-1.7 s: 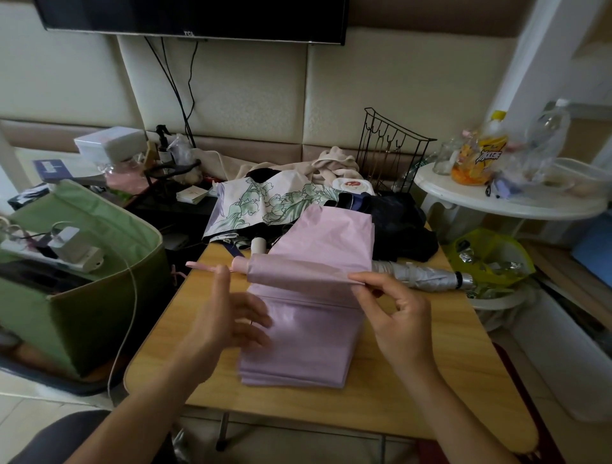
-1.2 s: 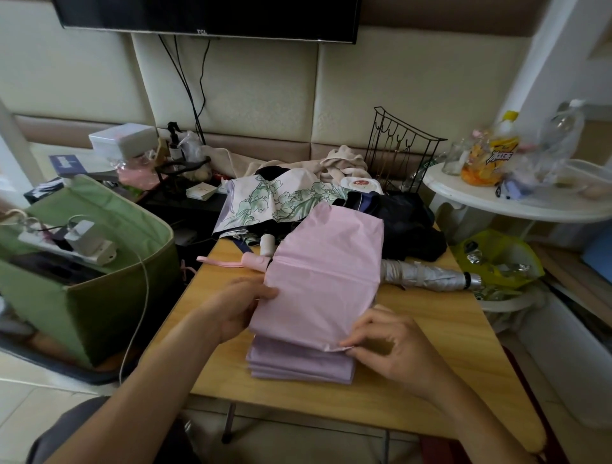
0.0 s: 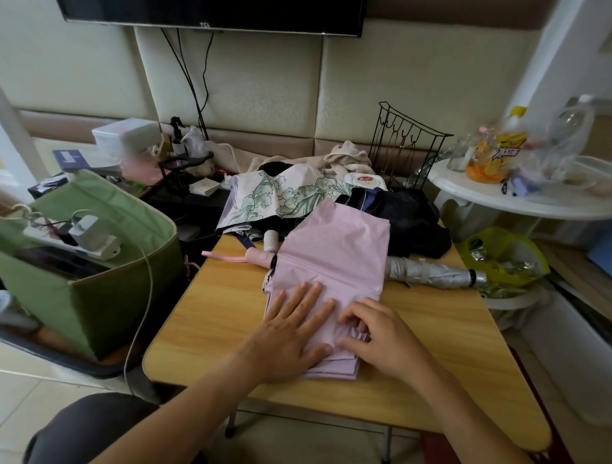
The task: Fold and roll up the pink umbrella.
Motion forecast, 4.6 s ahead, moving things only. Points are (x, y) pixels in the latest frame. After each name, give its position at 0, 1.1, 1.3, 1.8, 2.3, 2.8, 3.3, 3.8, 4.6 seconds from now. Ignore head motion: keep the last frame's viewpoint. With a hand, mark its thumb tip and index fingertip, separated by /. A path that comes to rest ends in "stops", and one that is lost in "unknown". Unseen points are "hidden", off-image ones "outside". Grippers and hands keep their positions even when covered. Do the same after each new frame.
left hand: (328, 343)/(330, 297) (320, 333)/(320, 290) (291, 269)/(301, 288) (284, 285)/(289, 269) (328, 321)/(339, 286) (331, 336)/(339, 297) (326, 318)/(336, 292) (276, 259)/(314, 281) (282, 295)/(279, 271)
right hand: (336, 337)/(342, 324) (360, 303)/(362, 296) (360, 315)/(363, 316) (348, 346)/(346, 344) (343, 347)/(343, 350) (382, 273)/(385, 264) (362, 279)/(365, 274) (347, 316)/(353, 298) (352, 338)/(333, 334)

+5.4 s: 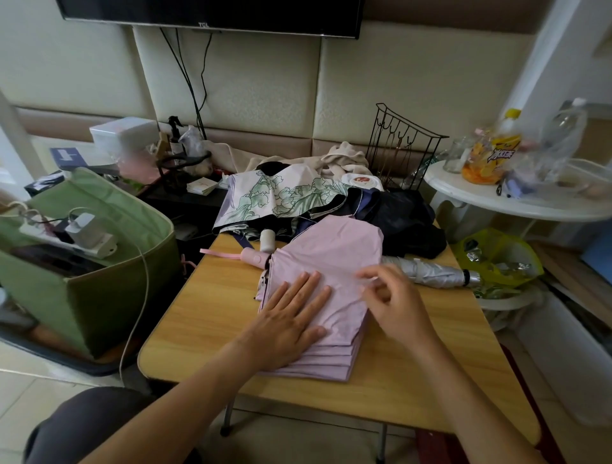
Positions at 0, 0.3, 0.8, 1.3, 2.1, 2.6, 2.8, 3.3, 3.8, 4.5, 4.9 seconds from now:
left hand: (322, 325)/(325, 285) (322, 325)/(324, 285) (319, 312)/(323, 281) (286, 260)/(304, 276) (274, 254)/(279, 257) (296, 286)/(291, 280) (292, 285)/(286, 297) (295, 275)/(297, 297) (295, 280)/(289, 294) (282, 246)/(274, 264) (276, 253)/(275, 264)
right hand: (364, 287)/(357, 277) (378, 259)/(387, 250) (356, 283)/(366, 267) (354, 304)/(348, 299) (331, 321)/(326, 326) (315, 317)/(317, 319) (320, 299)/(320, 301) (303, 303)/(313, 307) (298, 325)/(303, 321) (302, 337)/(305, 328) (302, 345)/(302, 335)

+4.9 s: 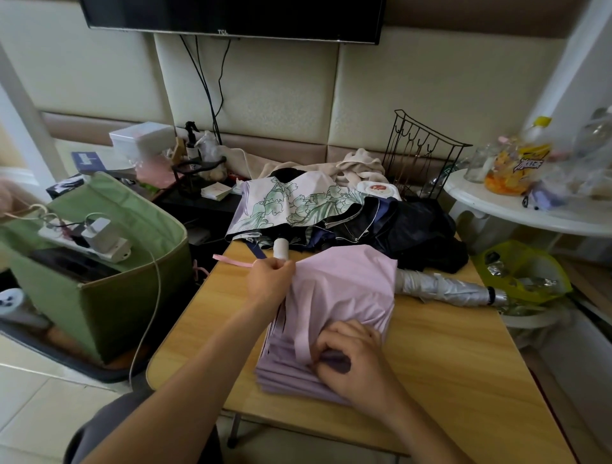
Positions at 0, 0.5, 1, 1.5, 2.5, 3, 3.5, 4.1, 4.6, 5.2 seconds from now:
left hand: (289, 264)/(288, 276) (311, 295)/(315, 287) (304, 288)/(311, 280) (335, 302)/(344, 280) (340, 322)/(347, 282) (344, 346)/(346, 282) (343, 349)/(347, 283) (339, 349)/(344, 287) stops
right hand: (316, 365)/(316, 354) (311, 362)/(316, 357) (318, 371)/(319, 369) (302, 402)/(294, 393) (374, 324)/(372, 337) (368, 347)/(376, 354) (378, 353)/(387, 358) (384, 314)/(387, 307) (364, 324)/(380, 295) (384, 274)/(406, 252)

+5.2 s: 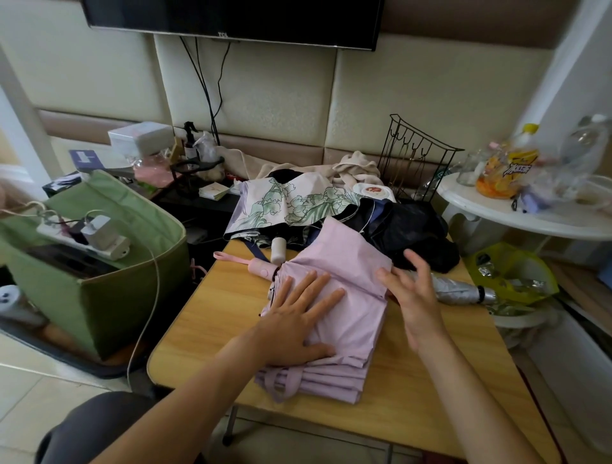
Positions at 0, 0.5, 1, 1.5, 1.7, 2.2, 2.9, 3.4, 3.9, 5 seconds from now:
pink folding umbrella: (325, 312) (322, 315) (315, 322) (315, 324) (313, 324) (315, 327) (315, 327) (318, 330) (314, 329) (313, 331)
left hand: (335, 346)/(339, 287) (337, 333)/(341, 282) (297, 241)/(300, 275) (290, 274)/(276, 270) (299, 265)/(284, 276) (293, 261)/(277, 270) (276, 255)/(271, 264) (312, 289)/(315, 287) (308, 292)/(277, 264) (284, 293)/(288, 267)
right hand: (379, 271)/(400, 250) (379, 286)/(380, 281) (355, 327)/(353, 326) (351, 340)/(346, 338) (351, 339)/(347, 338) (351, 348)/(348, 345) (353, 347)/(348, 344) (367, 299)/(361, 294) (330, 279)/(349, 287) (319, 315)/(340, 291)

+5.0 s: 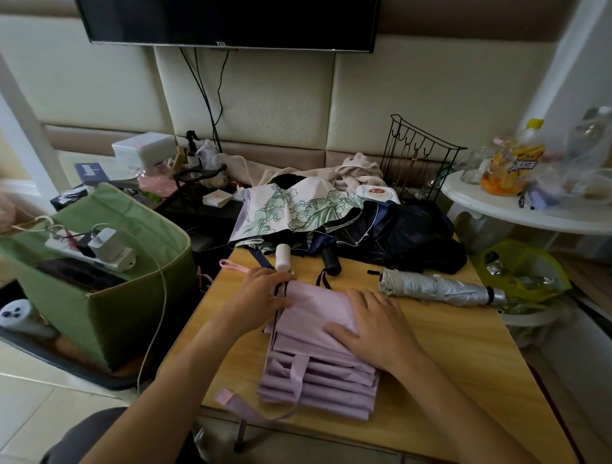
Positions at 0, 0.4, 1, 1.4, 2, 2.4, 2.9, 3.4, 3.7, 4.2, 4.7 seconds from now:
pink folding umbrella: (320, 339) (319, 341) (320, 341) (319, 342) (318, 342) (321, 343) (325, 343) (327, 342) (329, 325) (330, 319) (330, 330)
left hand: (290, 301)/(293, 274) (289, 301)/(300, 273) (287, 301)/(294, 273) (290, 297)/(296, 274) (317, 311)/(303, 283) (305, 325)/(297, 292) (308, 329)/(311, 289) (303, 317)/(313, 291) (304, 285)/(288, 247) (295, 292)/(293, 292) (294, 314)/(289, 325)
right hand: (325, 322)/(346, 296) (328, 323)/(343, 289) (308, 310)/(322, 279) (321, 330)/(340, 298) (323, 329)/(340, 293) (334, 334)/(350, 307) (337, 334)/(354, 312) (344, 334)/(349, 316) (348, 321)/(357, 308) (345, 314)/(353, 298) (344, 324)/(354, 315)

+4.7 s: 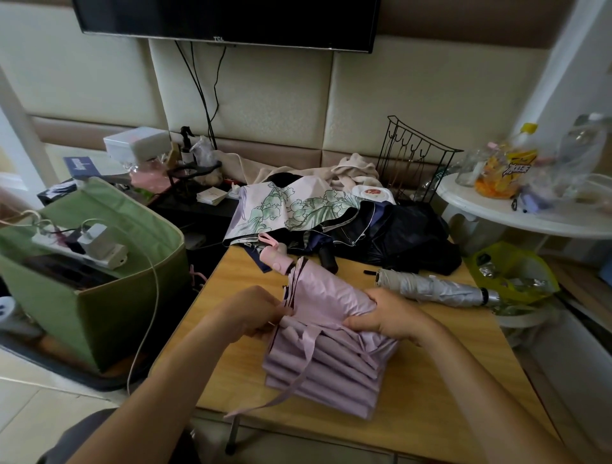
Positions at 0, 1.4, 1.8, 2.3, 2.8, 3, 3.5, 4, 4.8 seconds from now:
pink folding umbrella: (327, 330) (325, 360) (326, 362) (326, 361) (329, 354) (328, 357) (327, 366) (319, 362) (323, 373)
left hand: (290, 313)/(285, 324) (314, 342)/(316, 314) (317, 354)/(320, 315) (313, 356)/(320, 320) (312, 345)/(313, 326) (308, 349)/(313, 331) (310, 350)/(314, 334) (308, 346)/(307, 340) (309, 361)/(307, 351)
right hand: (341, 323)/(351, 314) (344, 351)/(342, 318) (346, 354)/(341, 323) (342, 354)/(341, 319) (341, 342)/(347, 307) (339, 343)/(343, 308) (336, 358)/(339, 325) (328, 356)/(316, 302) (332, 354)/(335, 333)

